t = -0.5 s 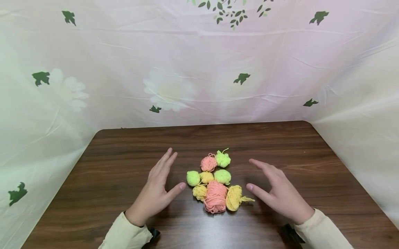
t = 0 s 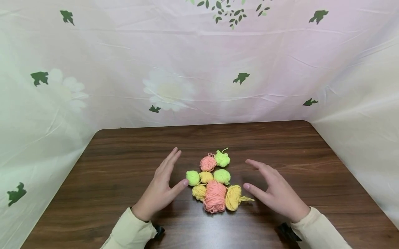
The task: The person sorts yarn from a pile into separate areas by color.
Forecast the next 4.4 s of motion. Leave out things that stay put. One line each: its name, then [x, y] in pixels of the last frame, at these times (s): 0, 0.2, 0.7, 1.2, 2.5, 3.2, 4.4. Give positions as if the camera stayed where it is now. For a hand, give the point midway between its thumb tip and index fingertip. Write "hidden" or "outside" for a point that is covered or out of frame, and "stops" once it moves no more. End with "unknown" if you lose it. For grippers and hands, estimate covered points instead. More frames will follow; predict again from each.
left hand: [186, 167] [186, 164] [188, 160] [190, 163] [197, 175] [204, 191] [205, 194]
right hand: [249, 174] [247, 174] [244, 177] [241, 182] [238, 189] [237, 191] [235, 196]

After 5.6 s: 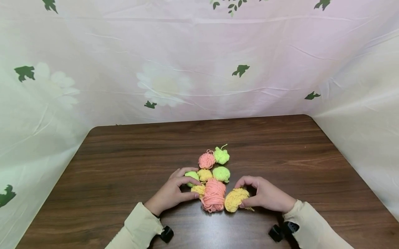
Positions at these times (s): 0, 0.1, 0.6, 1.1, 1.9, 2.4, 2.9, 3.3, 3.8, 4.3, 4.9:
large yellow yarn skein: [236, 200] [236, 199] [239, 198] [240, 195] [242, 190] [243, 186] [244, 182] [245, 179] [246, 177] [247, 176] [248, 174]
right hand: [240, 201] [241, 201] [244, 200] [246, 197] [248, 192] [249, 188] [250, 184] [251, 182] [252, 180] stops

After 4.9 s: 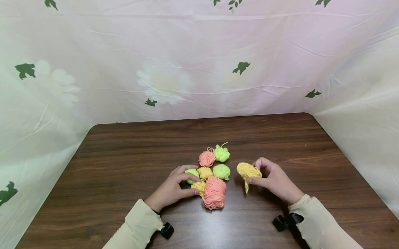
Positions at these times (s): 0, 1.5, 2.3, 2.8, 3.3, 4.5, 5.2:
large yellow yarn skein: [249, 172] [252, 167] [258, 164] [262, 160] [263, 160] [269, 156] [276, 152]
right hand: [255, 178] [259, 173] [265, 169] [268, 165] [270, 164] [277, 161] [284, 155]

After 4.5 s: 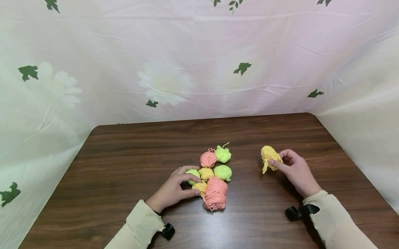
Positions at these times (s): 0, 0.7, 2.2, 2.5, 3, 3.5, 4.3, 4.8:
large yellow yarn skein: [271, 157] [278, 153] [287, 148] [287, 149] [285, 150] stops
right hand: [279, 161] [286, 156] [296, 153] [297, 153] [295, 154] [294, 154] [296, 152] [297, 149]

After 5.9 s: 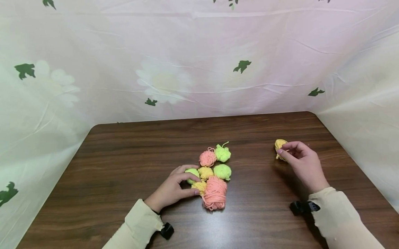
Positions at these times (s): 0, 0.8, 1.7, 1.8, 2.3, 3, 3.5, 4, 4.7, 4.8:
right hand: [286, 150] [269, 158] [258, 165] [257, 166] [250, 171] [242, 178] [236, 185] [232, 189] [226, 192] [225, 193]

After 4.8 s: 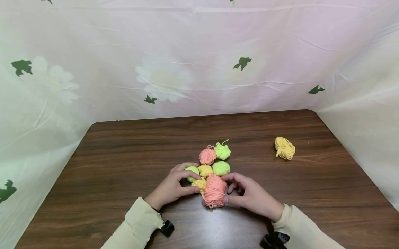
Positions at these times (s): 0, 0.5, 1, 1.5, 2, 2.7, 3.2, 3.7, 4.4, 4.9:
right hand: [224, 191] [221, 192] [217, 195] [221, 189] [220, 179] [211, 171] [207, 172] stops

